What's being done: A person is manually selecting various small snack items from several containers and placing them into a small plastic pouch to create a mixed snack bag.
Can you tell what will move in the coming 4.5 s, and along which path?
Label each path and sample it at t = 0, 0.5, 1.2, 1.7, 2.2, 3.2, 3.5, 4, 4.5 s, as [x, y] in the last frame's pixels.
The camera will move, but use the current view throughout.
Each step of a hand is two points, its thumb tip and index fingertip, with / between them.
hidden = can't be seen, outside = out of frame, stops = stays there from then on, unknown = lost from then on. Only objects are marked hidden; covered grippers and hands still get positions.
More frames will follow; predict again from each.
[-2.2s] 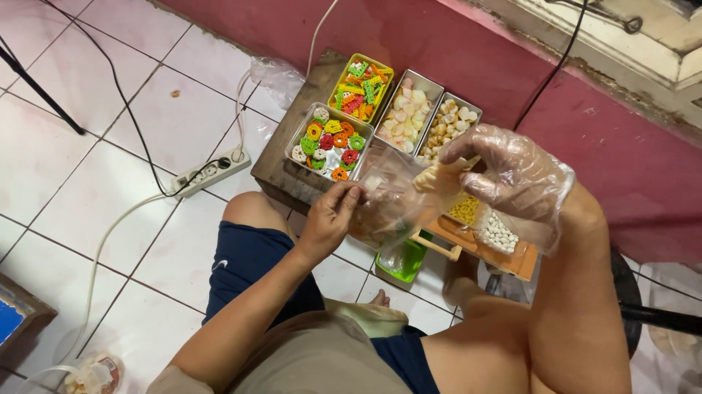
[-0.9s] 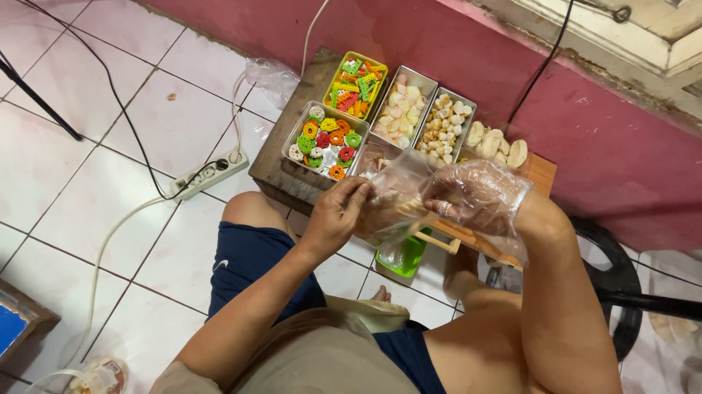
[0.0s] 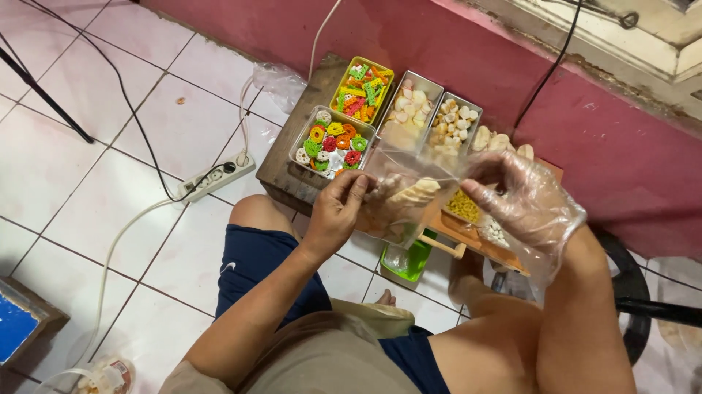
clear plastic pouch of mixed snacks: [404, 194] [423, 187] [470, 169] [474, 153] [459, 175] [452, 165] [456, 164] [444, 163] [451, 162]
pale oblong cracker: [415, 193] [438, 186] [481, 175] [488, 156] [467, 181] [461, 166] [464, 166] [456, 165] [462, 164]
left hand: [365, 183]/[376, 183] [382, 174]/[397, 177] [445, 129]/[447, 123] [448, 121]/[444, 118] [445, 133]/[444, 134] [426, 121]/[424, 126] [431, 133]/[431, 130] [426, 129]/[425, 134] [428, 125]/[438, 128]
right hand: [469, 185]/[471, 171] [480, 165]/[479, 174] [527, 152]/[522, 156] [537, 141]/[539, 143] [521, 165]/[516, 175] [506, 144]/[497, 157] [508, 145]/[498, 157] [497, 153]/[490, 157] [496, 158]/[492, 162]

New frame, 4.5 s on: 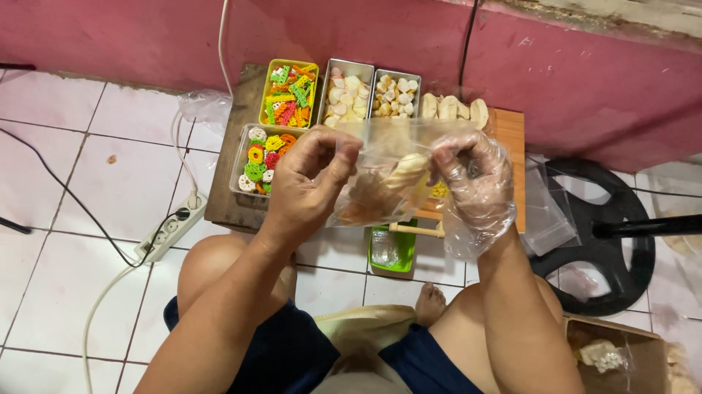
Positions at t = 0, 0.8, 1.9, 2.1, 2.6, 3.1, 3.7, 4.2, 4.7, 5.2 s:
clear plastic pouch of mixed snacks: [392, 175] [505, 199] [423, 107] [399, 138] [420, 160] [539, 174] outside [613, 389] [611, 388] outside
pale oblong cracker: [404, 173] [470, 181] [396, 110] [378, 143] [397, 165] [518, 169] outside hidden hidden hidden
left hand: [347, 151]/[363, 146] [412, 187]/[411, 189] [349, 144]/[357, 136] [345, 140]/[355, 131] [366, 157]/[377, 149] [369, 162]/[379, 148] [360, 162]/[350, 191] [364, 161]/[368, 167] [375, 169]/[379, 168] [373, 169]/[379, 166]
right hand: [441, 150]/[439, 155] [512, 139]/[472, 127] [454, 147]/[455, 147] [438, 161]/[436, 159] [470, 156]/[472, 151] [598, 198]/[609, 198] outside [623, 381]/[621, 376] [622, 382]/[625, 383] [626, 387]/outside

